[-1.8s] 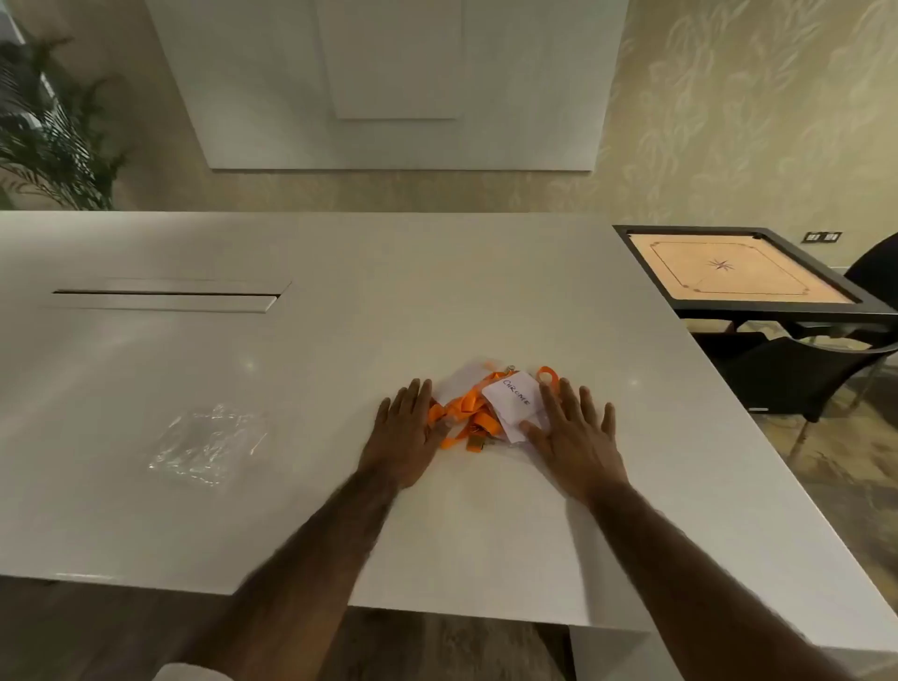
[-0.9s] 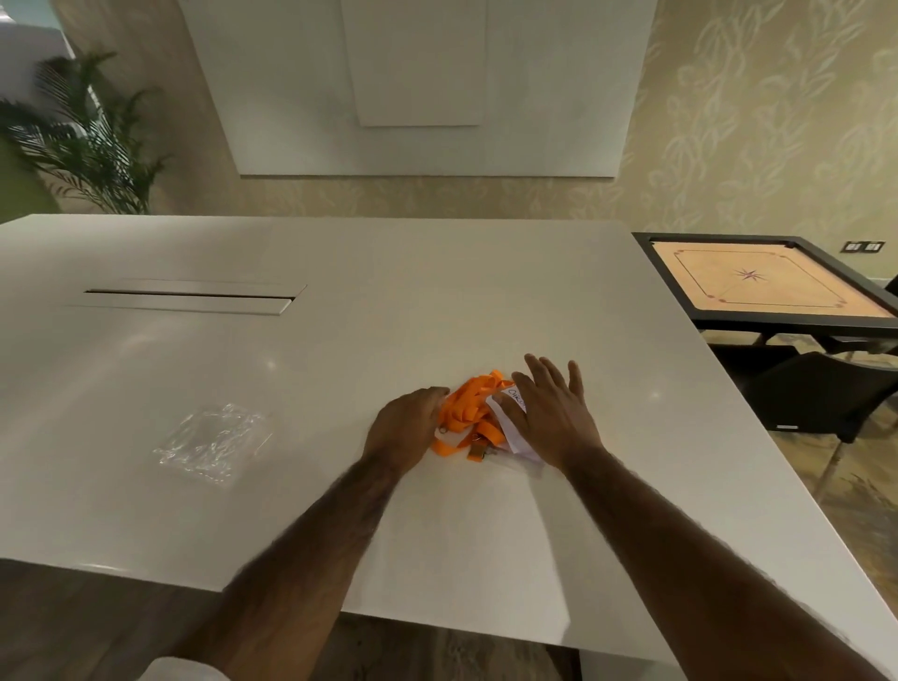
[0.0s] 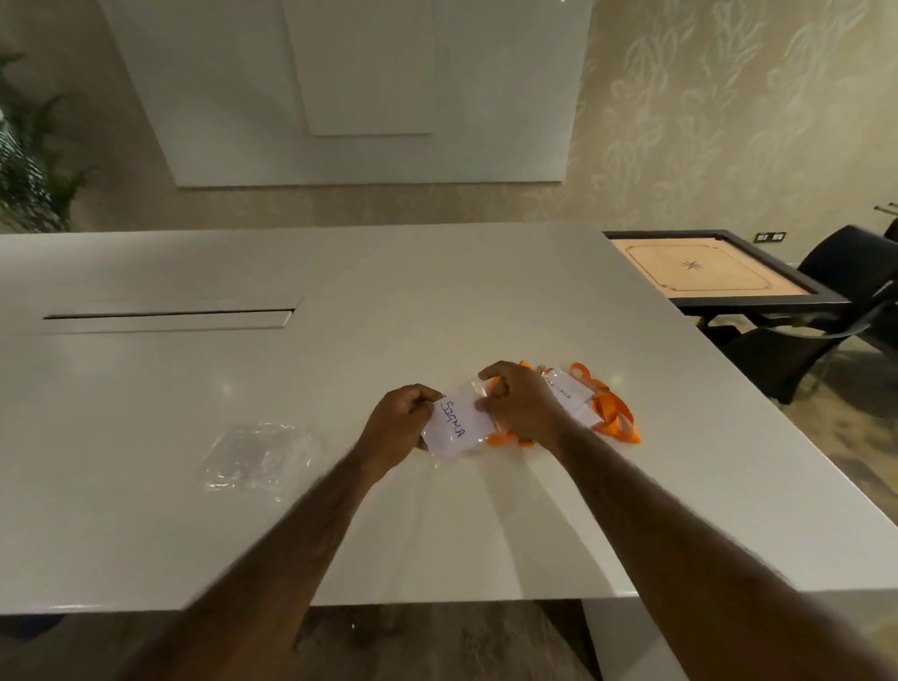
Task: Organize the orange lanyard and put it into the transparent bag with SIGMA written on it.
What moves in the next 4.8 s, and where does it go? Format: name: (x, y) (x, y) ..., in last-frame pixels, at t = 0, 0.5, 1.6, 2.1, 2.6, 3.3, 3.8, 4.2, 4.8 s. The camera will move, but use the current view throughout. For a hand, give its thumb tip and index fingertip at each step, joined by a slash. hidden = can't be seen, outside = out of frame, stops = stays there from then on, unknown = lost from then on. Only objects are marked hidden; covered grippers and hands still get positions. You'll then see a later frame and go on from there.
SIGMA name card in clear holder: (457, 424) (455, 477) (458, 469) stops
orange lanyard: (504, 428) (504, 428) (490, 390) (493, 368) (511, 270) (508, 219) (498, 241) (485, 256) (473, 262)
left hand: (424, 407)/(441, 405) (432, 447)/(444, 450) (485, 400)/(478, 406) (484, 343)/(479, 342) (524, 235)/(529, 234) (508, 205)/(503, 222) (494, 213)/(493, 224) (494, 226)/(499, 238) (481, 226)/(485, 243)
right hand: (479, 405)/(482, 380) (490, 445)/(498, 445) (496, 399)/(505, 407) (497, 345)/(487, 342) (511, 195)/(508, 192) (529, 221)/(526, 221) (513, 258)/(508, 261) (508, 200)/(502, 207) (503, 233)/(496, 239)

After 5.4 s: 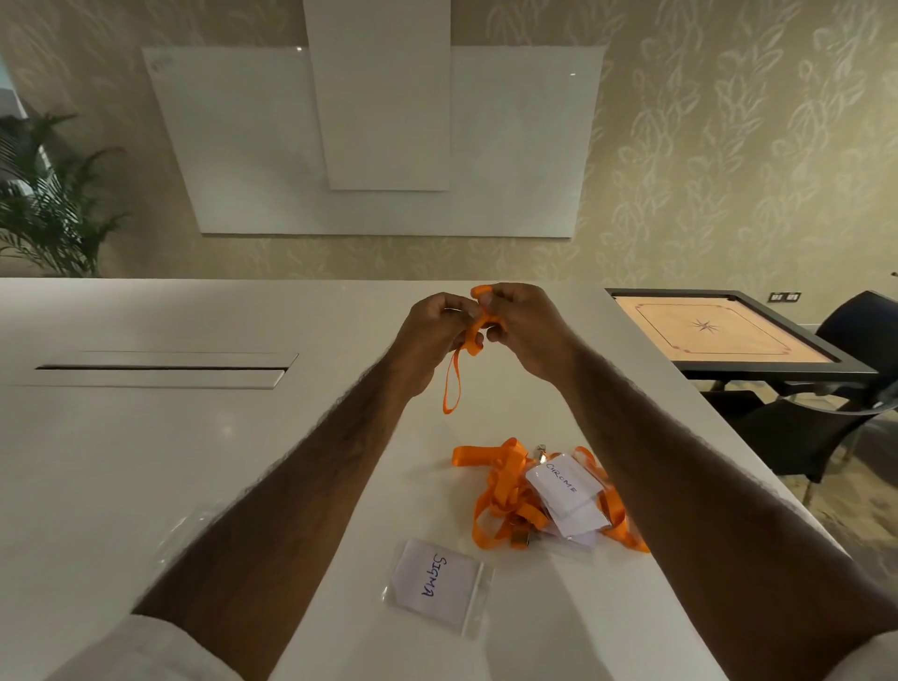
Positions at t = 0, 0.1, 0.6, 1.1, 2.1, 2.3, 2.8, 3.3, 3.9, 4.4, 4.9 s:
orange lanyard: (471, 337) (470, 339) (475, 334) (441, 348) (432, 384) (432, 381) (440, 375) (431, 400) (425, 404) (389, 452) (393, 470)
left hand: (476, 307)/(476, 316) (478, 313)/(479, 319) (467, 344)/(471, 343) (447, 341)/(441, 347) (437, 356)/(444, 362) (434, 357)/(444, 363) (448, 347)/(429, 338) (440, 357)/(443, 356) (435, 399)/(423, 392) (412, 440)/(409, 419) (421, 612)/(416, 533)
right hand: (486, 301)/(474, 314) (491, 297)/(478, 299) (511, 314)/(501, 298) (464, 333)/(451, 330) (454, 327)/(432, 328) (446, 335)/(433, 354) (467, 344)/(454, 323) (457, 326)/(443, 339) (449, 346)/(440, 366) (431, 400)/(437, 424) (438, 439)/(443, 467)

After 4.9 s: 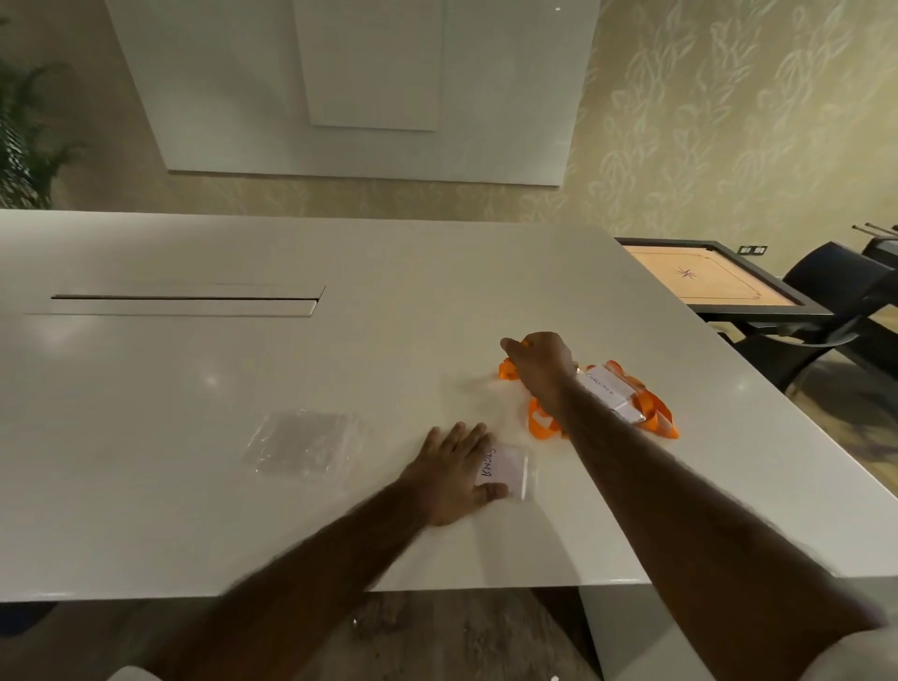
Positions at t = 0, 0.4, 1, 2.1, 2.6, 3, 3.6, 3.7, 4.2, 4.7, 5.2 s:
SIGMA name card in clear holder: (501, 470) (472, 466) hidden hidden (413, 448) (413, 448) (413, 448) (413, 448) (413, 448) (413, 448) (441, 446)
orange lanyard: (525, 343) (475, 410) hidden (459, 426) stops
transparent plastic bag: (302, 442) (302, 442) (302, 442) (324, 447) (316, 420) (320, 353) (374, 336) (377, 340) (392, 344) (393, 355) (397, 352)
left hand: (500, 485)/(483, 428) (463, 476)/(450, 429) (459, 466)/(448, 425) (326, 446)/(316, 412) (325, 407)/(315, 399) (316, 353)/(314, 350) (398, 375)/(368, 305) (411, 395)/(377, 296) (430, 383)/(396, 307) (408, 375)/(394, 321) (409, 374)/(393, 311)
right hand: (507, 344)/(515, 366) (472, 398)/(483, 417) (456, 426)/(473, 408) (356, 424)/(330, 414) (331, 395)/(328, 399) (326, 356)/(344, 347) (401, 337)/(394, 342) (397, 337)/(390, 341) (412, 345)/(404, 347) (437, 384)/(438, 384) (443, 474)/(445, 434)

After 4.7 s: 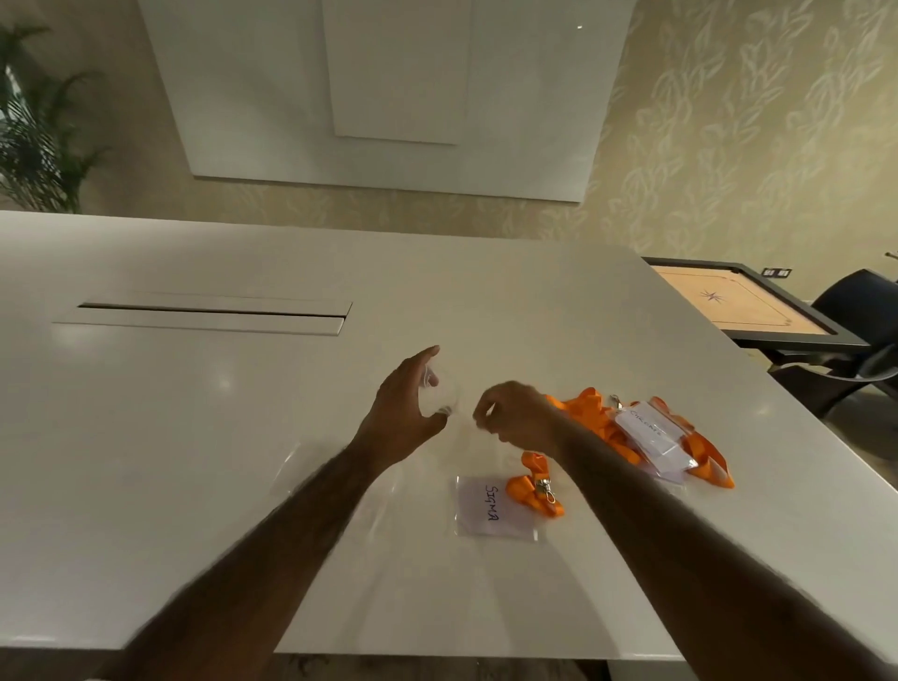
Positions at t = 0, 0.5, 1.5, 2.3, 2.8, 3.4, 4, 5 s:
SIGMA name card in clear holder: (495, 507) (508, 513) (524, 432) (525, 390) stops
transparent plastic bag: (439, 393) (442, 391) (425, 392) (447, 393) (466, 396) (480, 398) (470, 391) (476, 385)
left hand: (449, 410)/(436, 352) (450, 410)/(436, 342) (434, 410)/(414, 340) (446, 418)/(436, 335) (467, 418)/(457, 333) (488, 419)/(470, 333) (477, 426)/(456, 332) (514, 423)/(459, 335)
right hand: (478, 420)/(479, 419) (483, 519)/(484, 473) (500, 402)/(496, 400) (484, 356)/(479, 362) (478, 362)/(482, 365) (486, 367)/(487, 369) (501, 379)/(498, 376) (479, 374)/(472, 374)

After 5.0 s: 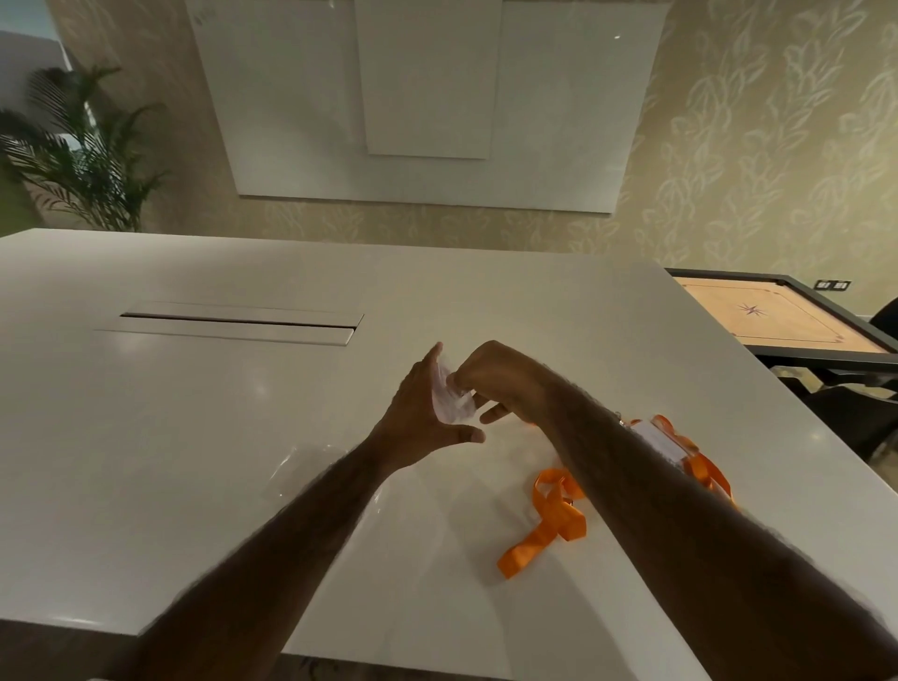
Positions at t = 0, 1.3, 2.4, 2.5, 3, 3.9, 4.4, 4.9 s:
SIGMA name card in clear holder: (452, 397) (447, 395) (448, 383) (446, 382) (439, 394) (428, 397) (427, 397) (445, 397)
orange lanyard: (553, 517) (553, 517) (510, 488) (514, 472) (487, 484) (446, 524) (474, 493) (480, 341)
transparent plastic bag: (452, 397) (447, 392) (446, 381) (445, 379) (438, 391) (428, 394) (427, 394) (445, 394)
left hand: (489, 436)/(445, 347) (471, 415)/(441, 365) (472, 407)/(440, 355) (471, 405)/(439, 355) (462, 416)/(431, 365) (453, 419)/(422, 368) (451, 418)/(420, 368) (473, 421)/(442, 366)
right hand: (456, 387)/(452, 386) (543, 538)/(529, 466) (506, 447)/(502, 441) (508, 428)/(505, 421) (483, 434)/(479, 432) (421, 541)/(472, 473) (491, 477)/(475, 476) (485, 345)/(471, 339)

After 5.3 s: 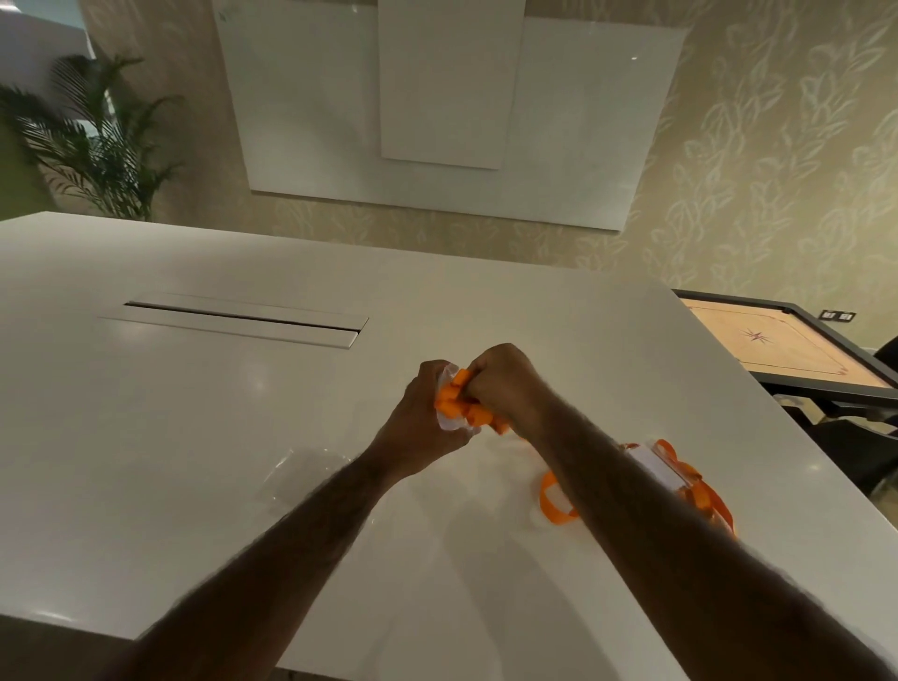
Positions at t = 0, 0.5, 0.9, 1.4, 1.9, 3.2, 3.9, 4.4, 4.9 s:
SIGMA name card in clear holder: (449, 418) (451, 413) (459, 415) (462, 412) (459, 406) (473, 417) (467, 427) (471, 421) (486, 423)
orange lanyard: (464, 402) (467, 402) (467, 400) (465, 400) (463, 400) (479, 381) (480, 402) (479, 396) (491, 398)
transparent plastic bag: (450, 407) (454, 406) (461, 408) (462, 408) (459, 398) (473, 407) (470, 416) (474, 413) (488, 416)
left hand: (480, 425)/(457, 381) (478, 428)/(457, 370) (483, 428)/(462, 376) (490, 421)/(466, 372) (496, 412)/(460, 365) (460, 369)/(445, 382) (460, 376)/(466, 379) (476, 376)/(478, 373) (483, 379)/(486, 385)
right hand: (465, 390)/(460, 397) (457, 384)/(466, 400) (470, 379)/(474, 386) (469, 380)/(467, 393) (496, 409)/(489, 418) (496, 373)/(491, 368) (500, 393)/(500, 405) (503, 387)/(503, 384) (504, 383)/(502, 384)

